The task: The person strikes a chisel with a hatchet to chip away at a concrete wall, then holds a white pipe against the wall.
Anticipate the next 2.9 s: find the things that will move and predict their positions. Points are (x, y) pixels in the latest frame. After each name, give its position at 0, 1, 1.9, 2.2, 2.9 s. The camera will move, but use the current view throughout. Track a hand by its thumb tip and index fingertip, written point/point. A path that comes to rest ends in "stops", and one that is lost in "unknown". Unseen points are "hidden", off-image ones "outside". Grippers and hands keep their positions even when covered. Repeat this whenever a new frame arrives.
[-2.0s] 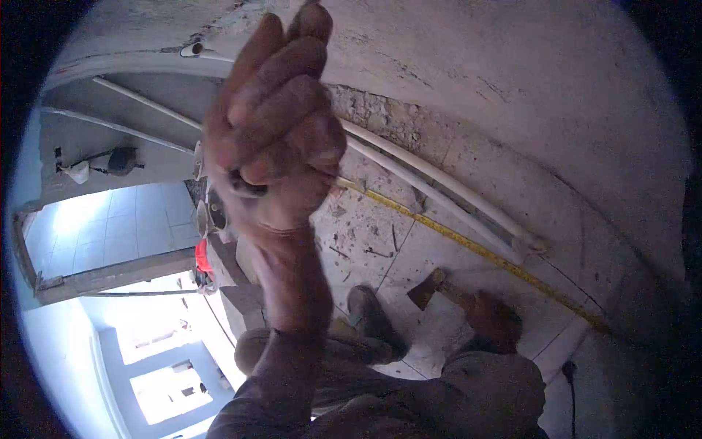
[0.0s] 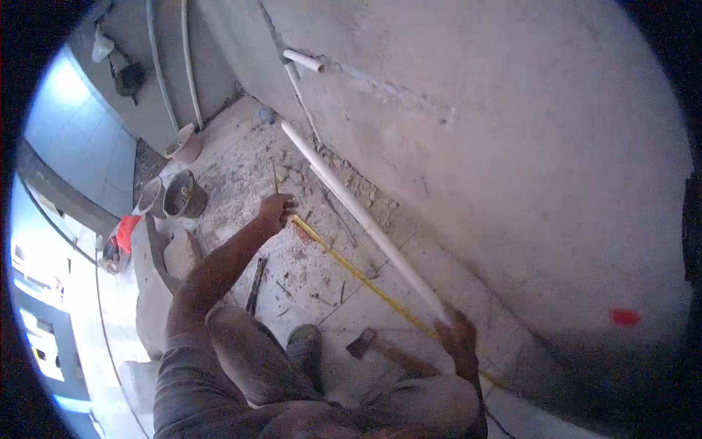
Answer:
long plain white pipe: (367, 223) (464, 145) (480, 139) (497, 158) (474, 137)
thin metal chisel: (275, 184) hidden (367, 99) (368, 100) (373, 103)
left hand: (290, 189)/(293, 192) (377, 98)/(386, 105) (381, 84)/(395, 87) (384, 86)/(399, 91) (387, 90)/(398, 94)
right hand: (439, 321)/(448, 300) (594, 283)/(618, 283) (612, 295)/(630, 291) (612, 309)/(621, 304) (620, 287)/(622, 284)

